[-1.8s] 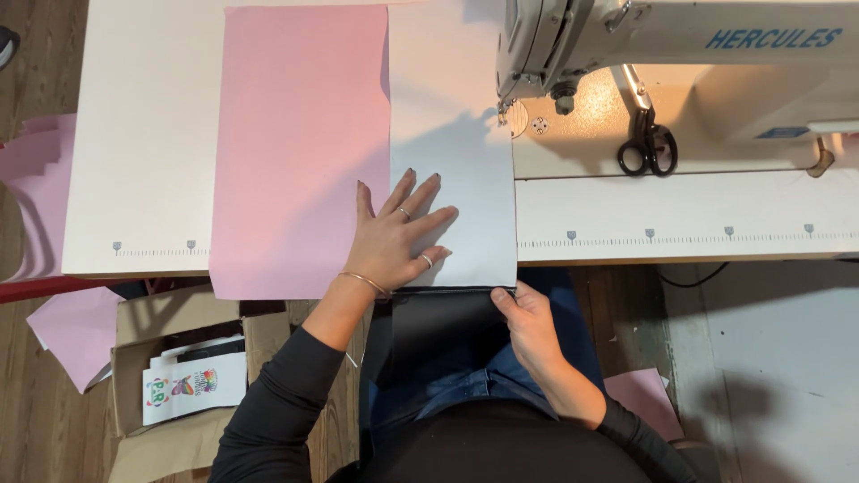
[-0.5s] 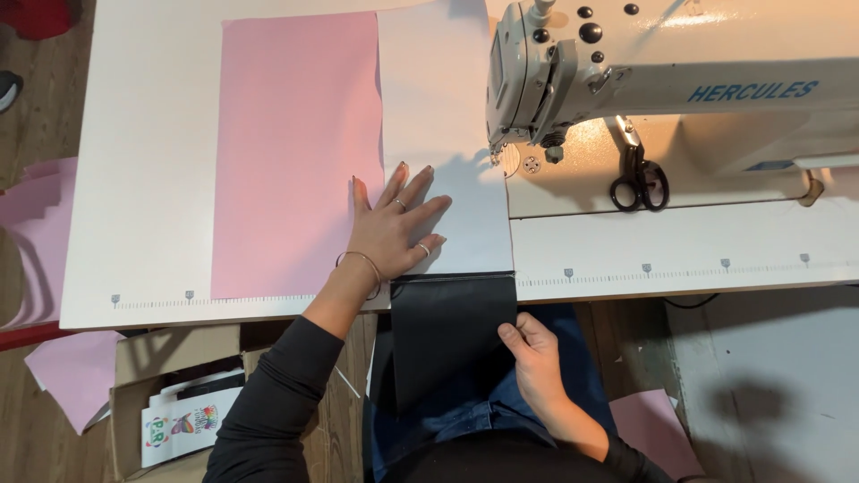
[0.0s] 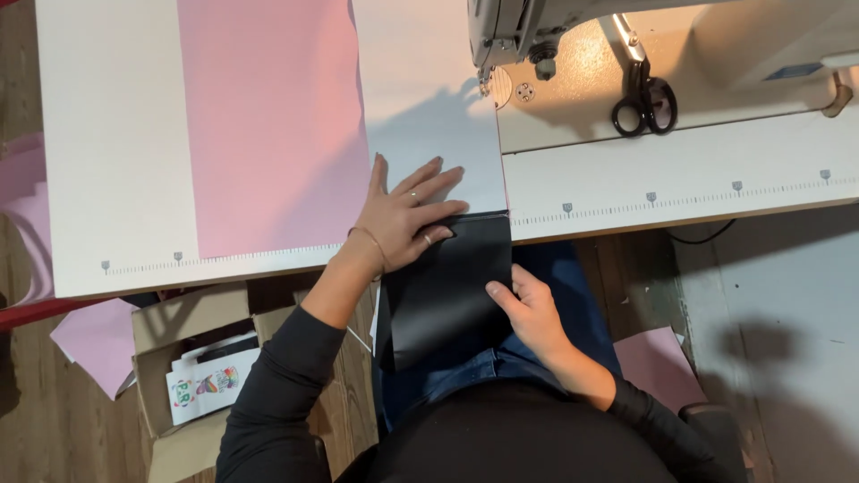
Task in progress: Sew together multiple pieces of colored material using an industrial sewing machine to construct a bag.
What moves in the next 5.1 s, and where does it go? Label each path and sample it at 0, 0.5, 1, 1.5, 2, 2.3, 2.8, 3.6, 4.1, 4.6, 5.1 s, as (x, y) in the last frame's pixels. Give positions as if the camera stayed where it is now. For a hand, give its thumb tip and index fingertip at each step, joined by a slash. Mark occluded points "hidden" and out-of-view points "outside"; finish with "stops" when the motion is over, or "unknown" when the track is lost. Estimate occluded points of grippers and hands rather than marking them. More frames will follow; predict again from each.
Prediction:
pink, white and black bag panels: (362, 148) (354, 147) (350, 129) (348, 98) (349, 73) (352, 65) (353, 61) (358, 61) (351, 76) stops
left hand: (448, 231)/(464, 210) (444, 237)/(455, 210) (443, 235)/(454, 205) (437, 201)/(449, 174) (434, 163)/(447, 138) (435, 153)/(446, 127) (432, 141)/(445, 115) (433, 137)/(446, 109) (464, 152)/(474, 116) (461, 163)/(473, 121) (462, 153)/(471, 114)
right hand: (492, 290)/(486, 285) (495, 255)/(498, 216) (487, 253)/(489, 206) (483, 230)/(487, 175) (478, 190)/(483, 135) (477, 178)/(483, 125) (477, 166)/(485, 117) (529, 156)/(536, 123) (762, 128)/(832, 49) (772, 125)/(855, 60) (788, 126)/(848, 64)

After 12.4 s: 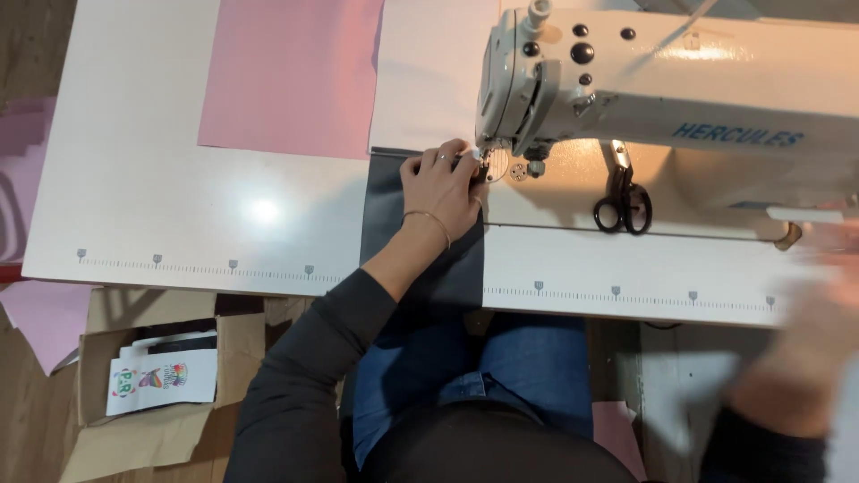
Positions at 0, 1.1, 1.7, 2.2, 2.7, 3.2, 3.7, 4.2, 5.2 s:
pink, white and black bag panels: (373, 107) (374, 112) (368, 116) (366, 115) (371, 130) (329, 258) (360, 232) (351, 211) (353, 216)
black-handled scissors: (621, 185) (582, 187) (576, 186) (576, 188) (660, 198) stops
left hand: (477, 184)/(470, 170) (467, 190)/(472, 183) (464, 189)/(468, 180) (473, 187)/(470, 182) (391, 146)/(368, 102) (343, 309)/(345, 302) (373, 217)/(397, 244) (454, 228)/(432, 228) (389, 166)/(401, 139)
right hand: (821, 250)/(828, 231) (607, 209)/(581, 177) (601, 208)/(575, 179) (610, 211)/(579, 181) (569, 388)/(540, 369) (543, 321)/(525, 313) (597, 332)/(571, 334) (560, 321)/(548, 330) (481, 361)/(474, 373)

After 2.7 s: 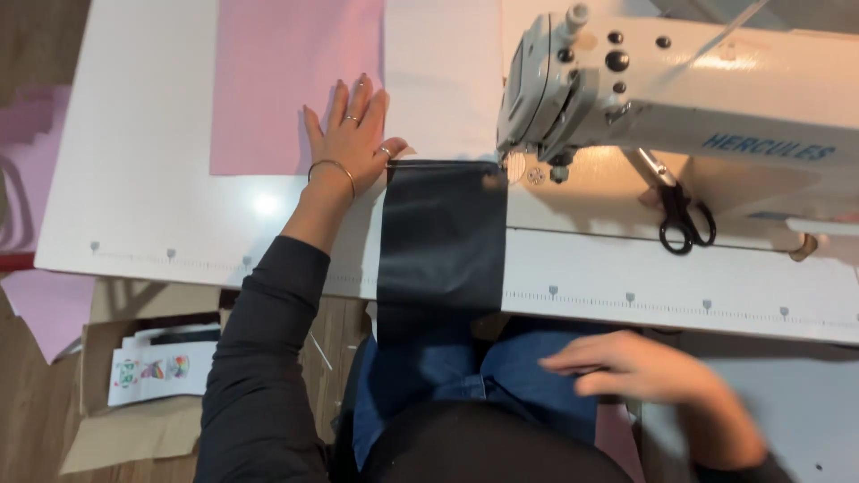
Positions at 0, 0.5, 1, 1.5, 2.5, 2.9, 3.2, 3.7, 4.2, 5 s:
pink, white and black bag panels: (383, 121) (335, 250) (368, 225) (360, 203) (363, 208) (368, 207) (368, 196) (365, 192) (361, 186) (373, 179)
left hand: (402, 137)/(379, 92) (351, 303)/(354, 296) (384, 210)/(407, 238) (464, 223)/(442, 222) (401, 158)/(413, 131) (416, 161)/(410, 142) (419, 150)/(413, 144) (424, 155)/(406, 147) (497, 207)/(505, 173) (493, 225)/(501, 176)
right hand: (579, 387)/(548, 367) (548, 317)/(530, 309) (603, 330)/(577, 332) (567, 318)/(555, 327) (488, 356)/(480, 369) (526, 281)/(500, 252) (480, 253)/(464, 249) (469, 272)/(472, 257) (472, 280)/(475, 271) (481, 280)/(467, 272)

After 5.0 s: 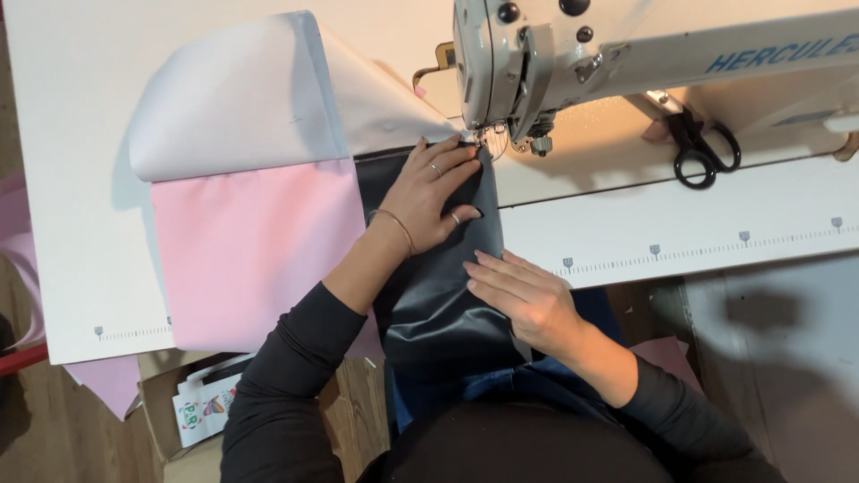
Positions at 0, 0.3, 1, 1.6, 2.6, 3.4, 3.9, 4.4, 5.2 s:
pink, white and black bag panels: (342, 208) (342, 210) (332, 207) (332, 210) (334, 215) (338, 253) (344, 259) (340, 254) (325, 214)
left hand: (484, 216)/(479, 162) (473, 211)/(481, 164) (464, 211)/(473, 169) (463, 210)/(472, 169) (464, 218)/(474, 174) (391, 363)/(371, 348) (420, 403)/(410, 397) (343, 377)/(332, 369) (490, 217)/(463, 165)
right hand: (481, 289)/(465, 281) (480, 290)/(463, 281) (687, 224)/(709, 180) (791, 179)/(805, 149) (768, 192)/(809, 146) (467, 356)/(461, 333) (472, 369)/(467, 339) (474, 367)/(467, 351) (476, 349)/(472, 352)

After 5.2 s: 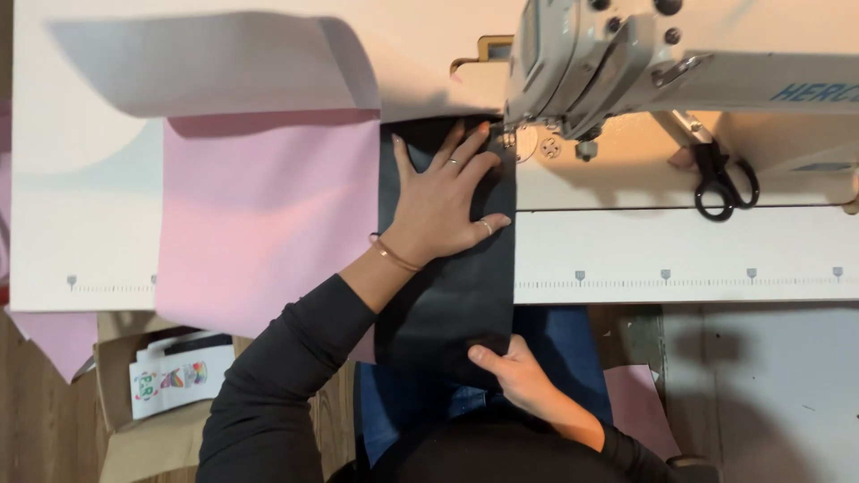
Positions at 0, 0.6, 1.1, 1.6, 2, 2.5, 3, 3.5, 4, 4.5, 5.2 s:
pink, white and black bag panels: (342, 195) (342, 192) (347, 199) (350, 195) (354, 184) (348, 188) (351, 171) (356, 204) (357, 217) (343, 193) (345, 164)
left hand: (512, 221)/(492, 164) (504, 195)/(494, 146) (502, 242)/(508, 186) (504, 229)/(502, 184) (505, 213)/(505, 171) (496, 255)/(503, 201) (491, 226)/(503, 177) (484, 264)/(497, 219) (426, 308)/(430, 231) (407, 305)/(412, 241) (409, 192)/(384, 106)
right hand: (474, 353)/(469, 356) (476, 353)/(481, 359) (468, 368)/(461, 350) (471, 355)/(461, 332) (479, 339)/(470, 333) (481, 355)/(476, 359) (492, 326)/(473, 322) (479, 324)/(482, 319) (479, 344)/(481, 335) (513, 325)/(511, 275) (510, 188)/(533, 143)

